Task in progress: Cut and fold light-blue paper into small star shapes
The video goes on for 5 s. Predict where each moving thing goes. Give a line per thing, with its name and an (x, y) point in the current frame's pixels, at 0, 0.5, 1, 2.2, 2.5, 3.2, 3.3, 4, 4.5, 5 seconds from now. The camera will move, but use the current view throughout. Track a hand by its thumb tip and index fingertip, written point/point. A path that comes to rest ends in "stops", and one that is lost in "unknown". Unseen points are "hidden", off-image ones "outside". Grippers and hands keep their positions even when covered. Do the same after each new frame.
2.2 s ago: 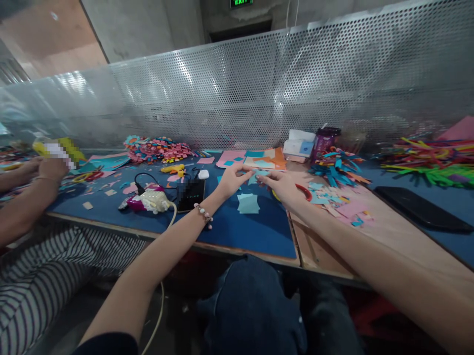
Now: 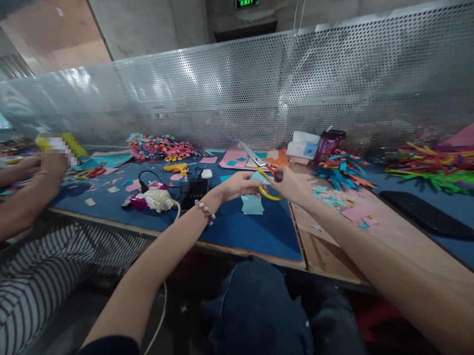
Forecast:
scissors with yellow and red handles: (264, 175) (265, 176) (281, 175) (280, 181) (280, 181) (281, 181) (281, 180) (290, 179) (286, 185) (291, 187)
small light-blue paper piece: (257, 178) (261, 183) (241, 165) (238, 161) (239, 162) (239, 162) (239, 163) (240, 163) (222, 154) (233, 161)
left hand: (264, 184)/(267, 182) (265, 187)/(268, 184) (249, 169)/(248, 168) (247, 164)/(249, 163) (248, 164)/(250, 163) (248, 165)/(250, 164) (248, 166)/(250, 164) (250, 166)/(251, 166) (228, 154)/(228, 155) (233, 160)/(233, 162)
right hand: (266, 178)/(273, 175) (270, 184)/(279, 170) (276, 182)/(282, 181) (279, 191)/(281, 190) (279, 191)/(281, 190) (279, 191)/(281, 190) (280, 191)/(282, 190) (280, 188)/(285, 190) (275, 189)/(285, 188) (262, 191)/(248, 187)

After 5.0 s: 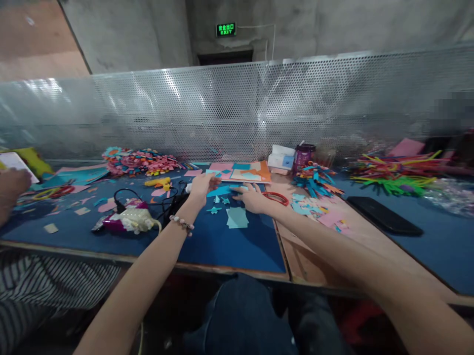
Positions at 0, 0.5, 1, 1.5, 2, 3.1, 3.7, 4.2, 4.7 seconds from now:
small light-blue paper piece: (216, 175) (227, 182) (239, 190) (243, 191) (241, 191) (244, 190) stops
left hand: (217, 174)/(216, 176) (233, 181)/(232, 184) (243, 195)/(242, 194) (242, 190)/(239, 188) (239, 193)/(241, 187) (239, 191)/(239, 189) (240, 190)/(241, 190) (247, 197)/(244, 188) (245, 191)/(243, 189)
right hand: (246, 203)/(233, 199) (298, 230)/(285, 234) (247, 188)/(247, 196) (247, 194)/(247, 196) (248, 193)/(247, 184) (253, 190)/(247, 180) (247, 193)/(244, 190) (248, 190)/(251, 190) (249, 190)/(254, 188)

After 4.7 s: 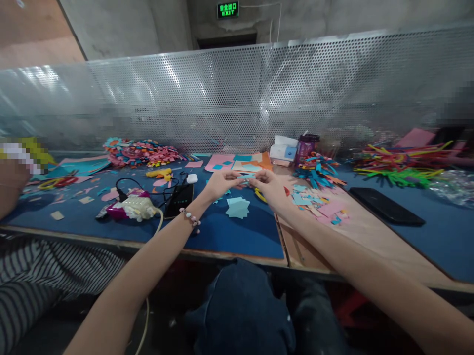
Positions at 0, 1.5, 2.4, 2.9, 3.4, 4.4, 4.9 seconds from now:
right hand: (250, 179)/(255, 178) (249, 180)/(250, 182) (244, 184)/(248, 190) (243, 186)/(246, 192) (245, 187)/(247, 193) (244, 186)/(244, 189) (242, 187)/(242, 189)

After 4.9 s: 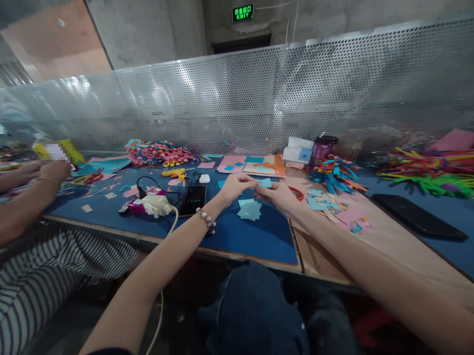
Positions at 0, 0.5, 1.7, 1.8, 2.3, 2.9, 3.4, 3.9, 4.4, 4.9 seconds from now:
small light-blue paper piece: (264, 183) (262, 181) (257, 184) (257, 183) (257, 182) (256, 179) (256, 181) (258, 180) stops
right hand: (255, 189)/(255, 191) (256, 187)/(256, 191) (258, 191)/(262, 197) (257, 188)/(259, 193) (262, 184)/(265, 190) (264, 186)/(261, 170) (260, 185)/(260, 184) (262, 183)/(266, 182) (262, 183)/(265, 177) (261, 184)/(263, 180)

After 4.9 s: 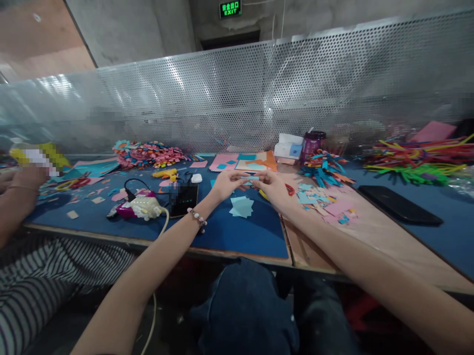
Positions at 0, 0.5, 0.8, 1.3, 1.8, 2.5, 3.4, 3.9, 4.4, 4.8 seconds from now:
right hand: (251, 181)/(254, 177) (252, 180)/(255, 177) (253, 179)/(255, 180) (253, 183)/(253, 185) (248, 183)/(253, 191) (249, 184)/(253, 193) (254, 176)/(255, 184) (247, 185)/(250, 195) stops

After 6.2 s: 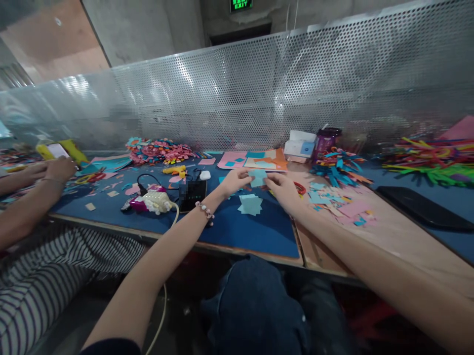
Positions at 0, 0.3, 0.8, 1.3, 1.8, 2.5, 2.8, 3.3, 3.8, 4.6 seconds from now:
left hand: (256, 178)/(259, 172) (256, 175)/(258, 174) (257, 178)/(257, 173) (254, 168)/(258, 170) (257, 178)/(258, 165) (260, 180)/(254, 171) stops
right hand: (264, 179)/(260, 178) (263, 180)/(259, 179) (263, 180)/(258, 178) (263, 182)/(255, 177) (262, 180)/(260, 179) (261, 182)/(260, 181) (262, 179)/(260, 180) (263, 179)/(261, 182) (265, 179)/(263, 181) (265, 183)/(265, 187)

